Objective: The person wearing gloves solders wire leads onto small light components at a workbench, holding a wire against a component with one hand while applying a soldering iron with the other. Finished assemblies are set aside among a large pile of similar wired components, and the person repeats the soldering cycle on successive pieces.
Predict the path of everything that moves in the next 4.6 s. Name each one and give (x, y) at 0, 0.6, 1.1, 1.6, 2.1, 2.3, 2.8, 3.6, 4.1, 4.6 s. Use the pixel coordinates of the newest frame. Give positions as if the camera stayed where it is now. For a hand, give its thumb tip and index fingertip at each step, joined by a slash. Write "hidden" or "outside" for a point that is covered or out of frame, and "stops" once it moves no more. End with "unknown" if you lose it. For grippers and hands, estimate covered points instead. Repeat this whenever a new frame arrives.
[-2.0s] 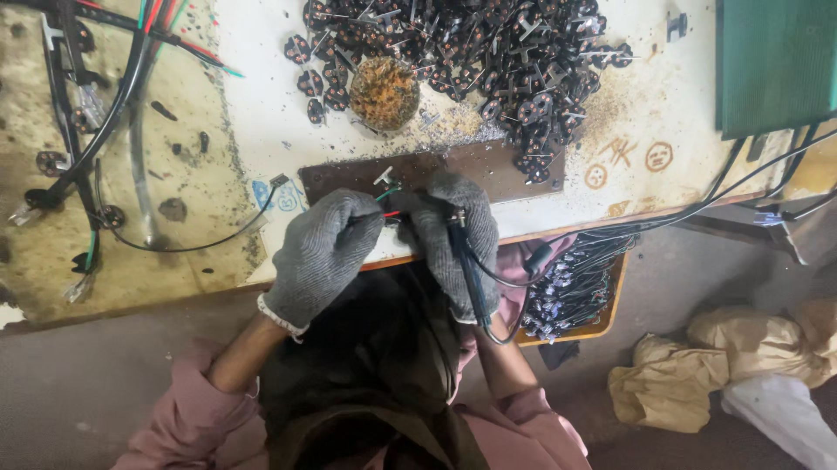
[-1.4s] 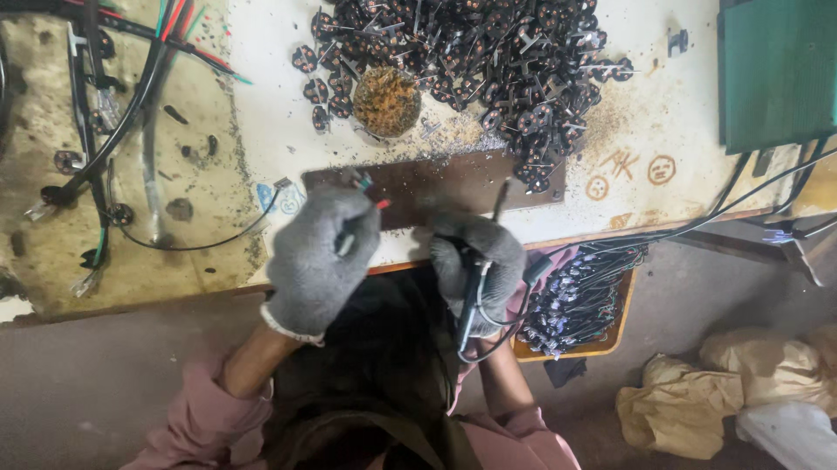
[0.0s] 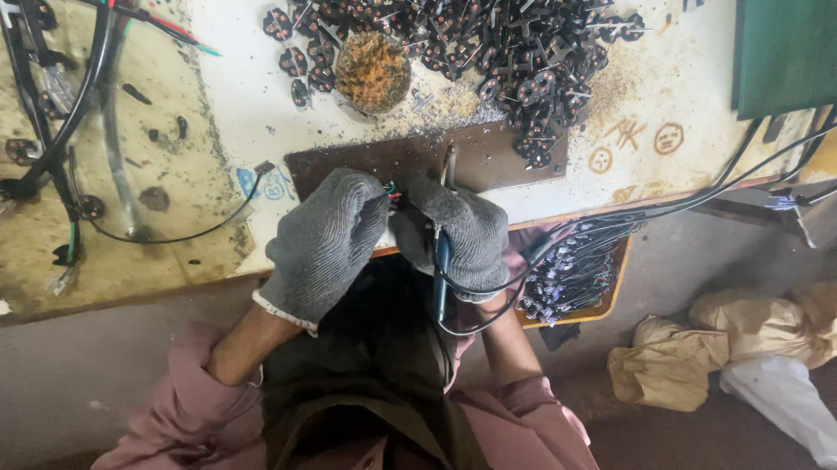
blue-handled soldering iron: (442, 251) (442, 247) (479, 267) (466, 277) (470, 273) (469, 274) (449, 284) (497, 265) (518, 225) (497, 153)
black cable with red and green leads: (385, 200) (385, 200) (385, 201) (384, 201) (385, 202) (386, 199) (385, 206) (387, 202) (367, 202) (368, 199)
small round black component with metal bracket: (395, 193) (396, 197) (395, 196) (391, 193) (392, 195) (393, 193) (392, 199) (393, 197) (373, 196) (374, 194)
left hand: (385, 210)/(381, 194) (382, 208)/(380, 192) (386, 213)/(379, 194) (387, 205)/(379, 203) (386, 204)/(375, 201) (387, 202)/(376, 204) (389, 212)/(382, 198) (385, 210)/(380, 203) (368, 213)/(359, 206) (371, 213)/(362, 207)
right hand: (403, 212)/(412, 180) (394, 213)/(411, 185) (438, 236)/(441, 215) (435, 267)/(429, 232) (447, 249)/(439, 219) (428, 248)/(426, 227) (423, 257)/(414, 241) (455, 233)/(455, 214) (482, 189)/(497, 163) (478, 114)/(525, 81)

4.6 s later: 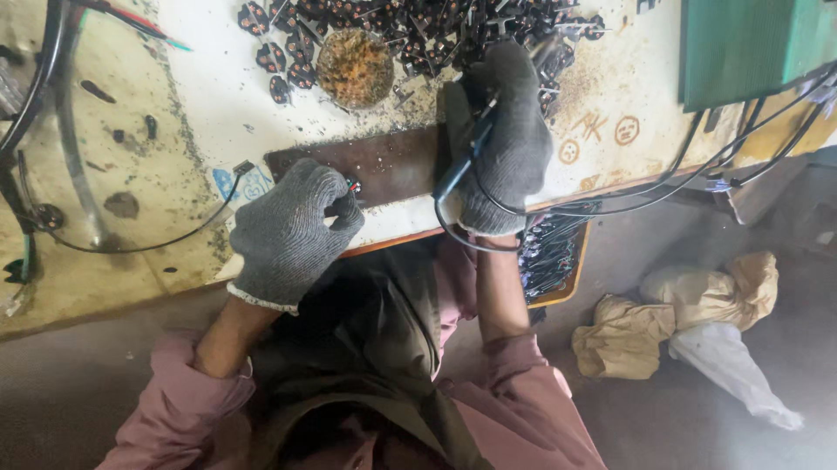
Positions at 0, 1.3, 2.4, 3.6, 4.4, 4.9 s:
blue-handled soldering iron: (476, 141) (456, 240) (460, 215) (531, 264) (448, 251) (464, 248)
black cable with red and green leads: (349, 191) (372, 198) hidden hidden hidden hidden
black cable with red and green leads: (38, 89) (38, 89) outside (346, 239) (346, 229) (355, 236)
small round black component with metal bracket: (354, 185) (378, 194) hidden hidden hidden hidden
left hand: (352, 204)/(343, 198) (366, 208)/(356, 205) (33, 110)/outside (373, 231)/(372, 223) (358, 234)/(353, 223) (381, 237)/(372, 213)
right hand: (456, 103)/(501, 70) (423, 177)/(422, 167) (431, 167)/(453, 149) (503, 220)/(509, 209) (384, 227)/(396, 200) (396, 212)/(439, 174)

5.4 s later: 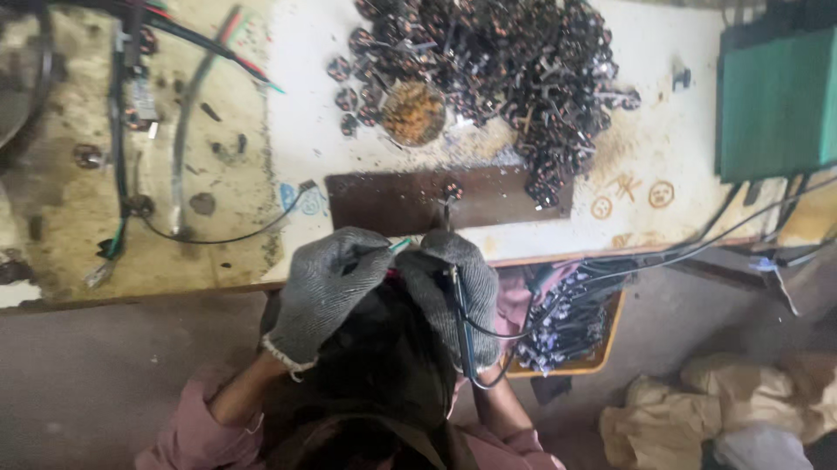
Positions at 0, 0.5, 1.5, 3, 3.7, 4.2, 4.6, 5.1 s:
blue-handled soldering iron: (460, 307) (480, 303) (483, 258) (483, 304) (496, 299) (493, 291) (495, 293) (519, 283)
black cable with red and green leads: (382, 253) (401, 260) (368, 225) (410, 238) (407, 243) (410, 238) (410, 236) (413, 226)
small round black component with metal bracket: (451, 193) (451, 193) (447, 202) (419, 222) (418, 224) (416, 215) stops
left hand: (388, 261)/(388, 244) (404, 270)/(403, 262) (392, 224)/(384, 213) (418, 239)/(405, 224) (413, 253)/(403, 229) (418, 248)/(408, 225) (420, 248)/(407, 229) (414, 225)/(407, 219)
right hand: (416, 281)/(429, 251) (431, 278)/(453, 246) (454, 211)/(479, 186) (445, 275)/(447, 256) (449, 271)/(449, 256) (448, 261)/(451, 245) (448, 267)/(450, 249) (500, 226)/(489, 218)

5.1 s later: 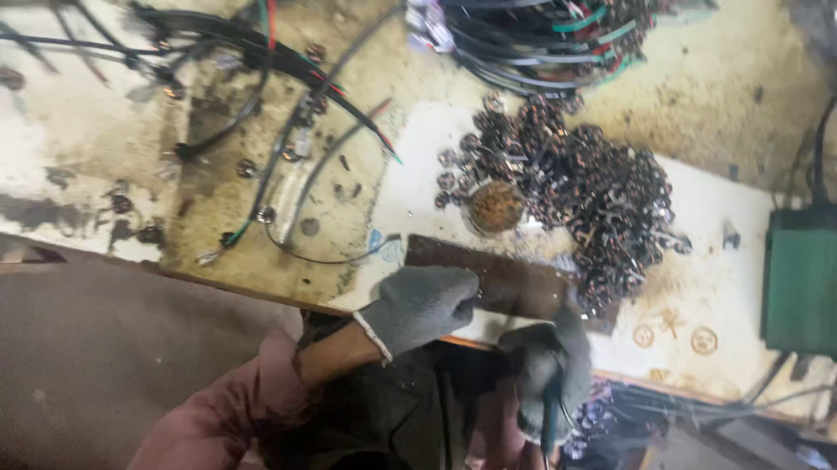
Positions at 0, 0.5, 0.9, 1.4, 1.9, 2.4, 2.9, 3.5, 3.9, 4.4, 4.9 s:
blue-handled soldering iron: (555, 385) (551, 376) (511, 331) (511, 373) (532, 367) (539, 371) (528, 383) (544, 342) (539, 368) (529, 375) (520, 386)
black cable with red and green leads: (467, 303) (467, 299) (391, 299) (457, 300) (460, 312) (470, 311) (468, 311) (474, 305) (465, 306) (457, 306) (451, 323)
small round black component with metal bracket: (479, 292) (481, 289) (482, 286) (484, 282) (472, 285) (482, 281) (483, 297) (481, 285) (478, 281) (469, 289) (472, 309)
left hand: (469, 302)/(463, 295) (467, 301)/(464, 294) (490, 297)/(481, 288) (472, 305)/(467, 294) (468, 317)/(466, 311) (474, 316)/(471, 309) (470, 317)/(464, 323) (476, 322)/(476, 307) (469, 311)/(468, 307) (466, 317)/(462, 311) (451, 325)/(451, 322)
right hand: (549, 325)/(538, 316) (525, 300)/(527, 287) (518, 277)/(513, 274) (475, 317)/(490, 301) (485, 322)/(533, 304) (485, 319)/(511, 307) (484, 331)/(509, 320) (503, 313)/(522, 305) (490, 323)/(505, 312) (477, 324)/(510, 307) (476, 343)/(506, 333)

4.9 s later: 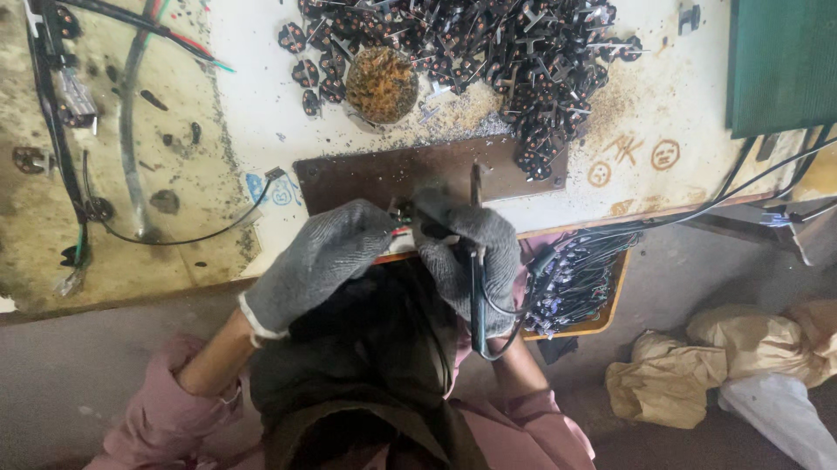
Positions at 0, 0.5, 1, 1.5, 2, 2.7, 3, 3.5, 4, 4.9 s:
blue-handled soldering iron: (477, 272) (484, 265) (483, 260) (483, 254) (451, 256) (447, 247) (448, 247) (452, 253) (452, 252) (484, 287)
black cable with red and green leads: (385, 235) (395, 240) (383, 237) (345, 107) (374, 228) (390, 236) stops
small round black component with metal bracket: (402, 211) (399, 213) (392, 199) (311, 73) (380, 194) (399, 206) stops
left hand: (383, 239)/(385, 233) (399, 247)/(400, 240) (402, 240)/(395, 232) (348, 123)/(342, 117) (383, 231)/(379, 221) (395, 242)/(393, 231) stops
right hand: (421, 244)/(448, 224) (449, 250)/(470, 209) (419, 240)/(457, 200) (440, 205)/(471, 194) (414, 232)/(422, 201) (406, 236)/(421, 193) (408, 237)/(423, 195) (411, 229)/(426, 197) (409, 230)/(420, 194) (441, 270)/(439, 242)

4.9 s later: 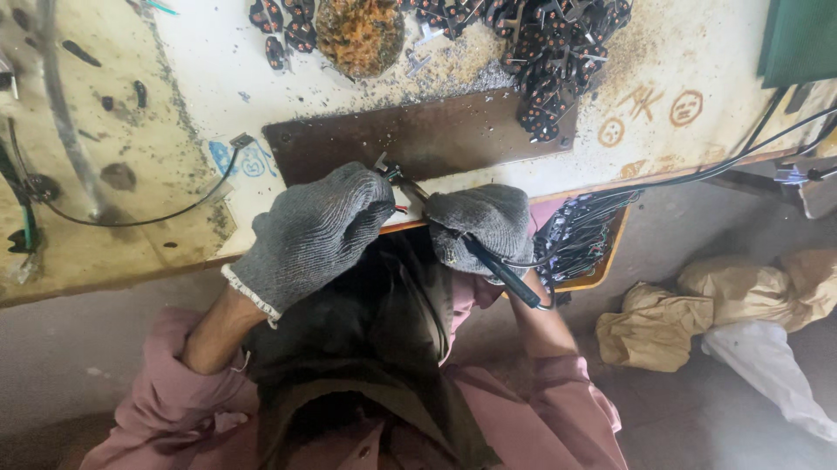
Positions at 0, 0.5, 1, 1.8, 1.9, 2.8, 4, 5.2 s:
blue-handled soldering iron: (481, 253) (477, 254) (479, 246) (536, 252) (547, 258) (481, 211) (429, 205) (447, 225)
black cable with red and green leads: (385, 205) (384, 206) (382, 206) (380, 195) (381, 195) (374, 201) (373, 202) (382, 180)
left hand: (383, 209)/(379, 202) (385, 210)/(377, 205) (384, 213)/(379, 203) (388, 202)/(385, 190) (388, 202)/(385, 187) (384, 209)/(381, 198) (385, 210)/(378, 198) (381, 182)/(380, 167)
right hand: (435, 237)/(433, 207) (438, 233)/(433, 202) (439, 230)/(441, 198) (497, 200)/(492, 202) (498, 188)/(489, 201) (441, 169)/(433, 156) (409, 174)/(397, 140) (402, 182)/(420, 149)

